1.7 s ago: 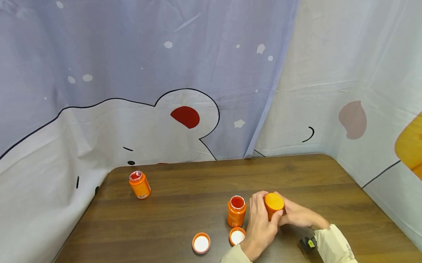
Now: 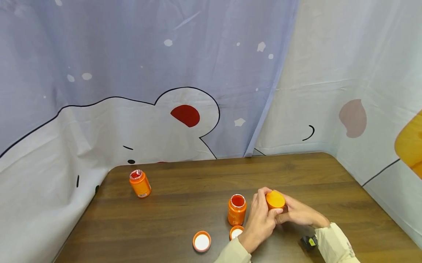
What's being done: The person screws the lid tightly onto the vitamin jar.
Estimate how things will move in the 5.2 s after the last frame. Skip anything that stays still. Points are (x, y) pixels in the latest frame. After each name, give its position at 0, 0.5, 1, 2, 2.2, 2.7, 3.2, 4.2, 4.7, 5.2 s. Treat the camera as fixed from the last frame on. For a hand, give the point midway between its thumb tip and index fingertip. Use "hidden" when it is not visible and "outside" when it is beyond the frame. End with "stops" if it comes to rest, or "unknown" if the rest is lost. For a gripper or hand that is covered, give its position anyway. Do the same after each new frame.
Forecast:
orange jar lid: (237, 234) (237, 234) (237, 234) (237, 234) (237, 234) (237, 234) (238, 236) (244, 229) (249, 214) (244, 197)
left hand: (275, 198) (275, 197) (275, 198) (247, 193) (236, 194) (229, 197) (233, 200) (237, 206) stops
right hand: (268, 208) (269, 208) (269, 209) (271, 199) (275, 190) (248, 216) (238, 234) (242, 231) (245, 213) (238, 194)

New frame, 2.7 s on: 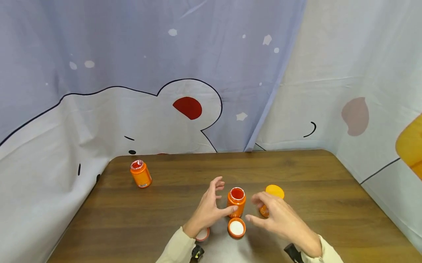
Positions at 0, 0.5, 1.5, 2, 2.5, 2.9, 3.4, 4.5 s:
orange jar lid: (237, 228) (237, 227) (243, 221) (248, 206) (244, 190) (240, 189) (238, 192) (238, 193)
left hand: (229, 190) (232, 193) (236, 198) stops
right hand: (247, 209) (236, 226) (240, 223) (244, 206) (238, 187) (236, 183) (235, 188) (235, 191)

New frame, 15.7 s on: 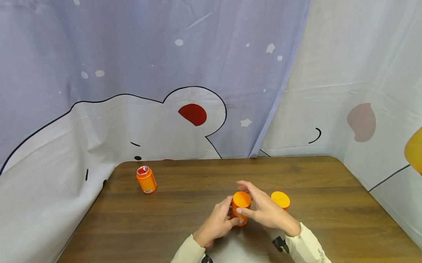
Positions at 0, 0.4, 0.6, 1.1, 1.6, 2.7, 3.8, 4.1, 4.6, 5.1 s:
gray-topped orange jar lid: (208, 241) (208, 241) (208, 241) (208, 241) (208, 241) (208, 241) (202, 233) (201, 237) (202, 232) (207, 212)
orange vitamin jar with torn foil rim: (146, 180) (146, 180) (146, 180) (146, 180) (146, 180) (146, 180) (147, 178) (147, 179) (158, 189) (179, 202)
left hand: (242, 207) (241, 207) (241, 208) (241, 208) (239, 209) (214, 199) (147, 172) (147, 175) (159, 185) (183, 199)
right hand: (236, 195) (237, 195) (237, 196) (237, 197) (238, 198) (233, 200) (193, 245) (199, 247) (196, 235) (199, 214)

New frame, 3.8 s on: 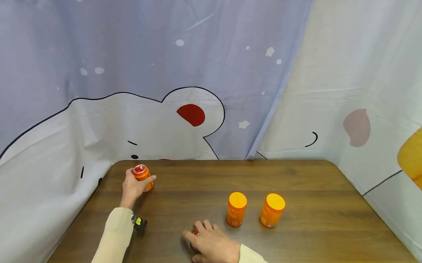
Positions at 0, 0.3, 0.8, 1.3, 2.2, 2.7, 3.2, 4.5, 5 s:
gray-topped orange jar lid: (196, 234) (196, 238) (197, 234) (203, 214) (197, 202) stops
orange vitamin jar with torn foil rim: (143, 178) (143, 179) (154, 188) (174, 202) (196, 216) stops
left hand: (144, 171) (143, 174) (155, 184) (179, 199) (199, 209) (202, 210) stops
right hand: (188, 246) (193, 248) (191, 236) (195, 215) (197, 203) stops

